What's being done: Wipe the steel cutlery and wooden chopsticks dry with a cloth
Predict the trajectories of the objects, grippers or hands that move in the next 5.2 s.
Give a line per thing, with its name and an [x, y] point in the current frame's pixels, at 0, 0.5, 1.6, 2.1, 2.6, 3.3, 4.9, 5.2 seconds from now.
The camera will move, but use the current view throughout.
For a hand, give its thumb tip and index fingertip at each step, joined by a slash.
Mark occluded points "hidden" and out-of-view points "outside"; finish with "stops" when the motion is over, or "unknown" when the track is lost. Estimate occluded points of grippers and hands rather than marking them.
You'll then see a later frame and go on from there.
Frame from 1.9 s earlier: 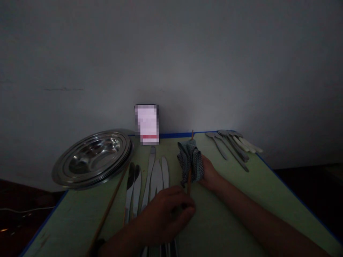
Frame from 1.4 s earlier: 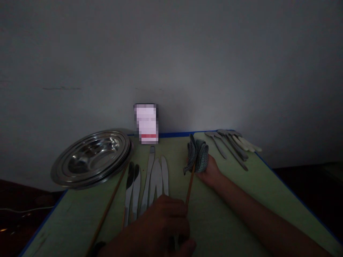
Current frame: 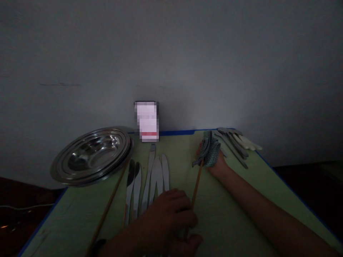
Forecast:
wooden chopstick: [198, 180] [191, 178] [193, 174] [193, 173] [193, 174] [193, 175] [194, 175] [196, 177]
green patterned cloth: [208, 151] [197, 161] [194, 157] [191, 155] [191, 156] [194, 157] hidden hidden
left hand: [197, 239]/[190, 231] [196, 228]/[187, 202] [190, 206]/[186, 208] [191, 206]/[185, 209] [191, 207]/[186, 209] [187, 210]/[183, 215] [186, 212]/[182, 216] [187, 216]/[183, 220]
right hand: [206, 141]/[207, 143] [195, 149]/[194, 152] [194, 145]/[192, 148] [185, 155]/[186, 152] [196, 143]/[191, 143] [200, 143]/[189, 147] unknown

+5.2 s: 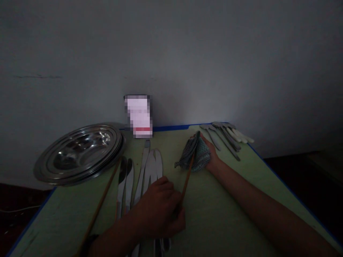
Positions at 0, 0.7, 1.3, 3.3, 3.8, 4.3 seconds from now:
wooden chopstick: [189, 171] [180, 96] [164, 114] [148, 125] [149, 126] [155, 137]
green patterned cloth: hidden [209, 86] [206, 111] [200, 134] [210, 143] [211, 160]
left hand: [179, 210]/[176, 214] [113, 134]/[126, 144] [90, 152]/[113, 155] [87, 131]/[93, 143] [81, 128]/[92, 137] [93, 133]/[104, 140]

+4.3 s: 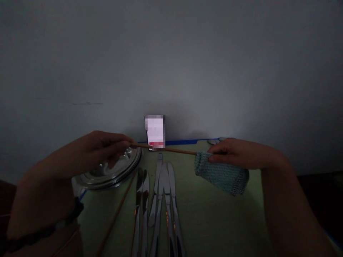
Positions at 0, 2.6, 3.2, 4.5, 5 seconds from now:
wooden chopstick: [173, 150] [178, 154] [182, 153] [175, 155] [174, 148]
green patterned cloth: [222, 172] [215, 170] [224, 166] [217, 172] [212, 162]
left hand: [130, 146]/[134, 151] [146, 156]/[143, 164] [147, 156]/[142, 167] [137, 156]/[137, 161] unknown
right hand: [210, 161]/[220, 169] [195, 157]/[200, 163] [203, 153]/[206, 160] [208, 160]/[207, 164] [201, 147]/[201, 152]

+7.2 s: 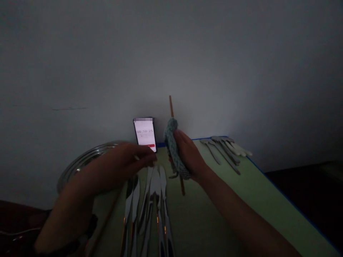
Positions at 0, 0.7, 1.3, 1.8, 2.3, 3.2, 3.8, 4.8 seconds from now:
wooden chopstick: hidden [171, 152] [171, 165] [177, 156] [177, 155] [186, 171] [168, 163] [165, 146]
green patterned cloth: hidden [193, 171] [193, 180] [210, 172] [221, 172] [198, 189] [202, 183] [207, 171]
left hand: [160, 158]/[158, 164] [143, 154]/[147, 154] [147, 166]/[142, 175] [146, 156]/[144, 163] [144, 158]/[144, 163] [170, 172]/[166, 182] [131, 163]/[134, 168] [129, 140]/[129, 136]

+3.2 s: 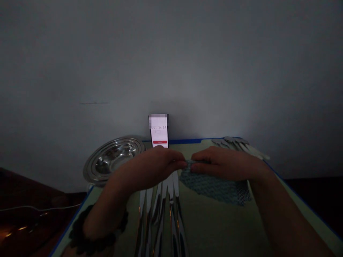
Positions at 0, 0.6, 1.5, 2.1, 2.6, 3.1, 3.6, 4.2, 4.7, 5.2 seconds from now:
wooden chopstick: [201, 166] [182, 158] [180, 141] [144, 116] [179, 126] [182, 127] [190, 139] [199, 140] [219, 148] [217, 148]
green patterned cloth: [214, 185] [218, 179] [223, 169] [203, 169] [203, 126] [181, 130] [186, 136] [202, 128] [247, 122] [236, 125]
left hand: [185, 166]/[181, 176] [148, 155]/[150, 160] [146, 133]/[145, 129] [151, 113]/[157, 118] [179, 136]/[179, 132] [178, 140]/[179, 149] [182, 158]/[186, 157] [192, 154]/[195, 155] [211, 166]/[206, 173] [215, 162]/[204, 175]
right hand: [189, 171]/[201, 176] [196, 163]/[206, 171] [204, 152]/[209, 159] [186, 148]/[188, 158] [209, 123]/[214, 117] [186, 132]/[180, 132] [187, 132]/[181, 136] [209, 120]/[201, 126] [253, 107]/[253, 117] [236, 110]/[237, 120]

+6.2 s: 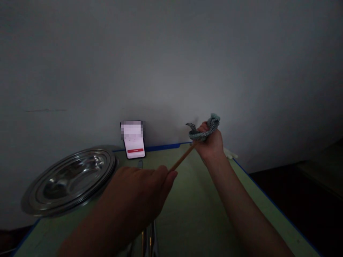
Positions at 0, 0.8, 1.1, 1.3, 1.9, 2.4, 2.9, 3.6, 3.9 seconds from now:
wooden chopstick: [184, 156] [174, 154] [172, 156] [171, 155] [167, 163] [178, 147] [157, 158] [160, 160] [137, 153]
green patterned cloth: [205, 129] [201, 128] [219, 124] [210, 127] [194, 135] [183, 136] [183, 136] [193, 130] [188, 131]
left hand: [175, 174]/[160, 187] [162, 172]/[151, 186] [153, 175]/[138, 193] [150, 174]/[135, 196] [153, 187]/[137, 208] [163, 175]/[159, 181] [143, 182]/[135, 204] [125, 189]/[113, 208] [118, 170]/[117, 181]
right hand: [207, 122]/[209, 126] [207, 120]/[204, 124] [219, 118]/[220, 124] [214, 120]/[214, 126] [208, 122]/[198, 132] [198, 121]/[183, 129] [199, 123]/[189, 128] [206, 117]/[197, 121] [192, 119]/[183, 128]

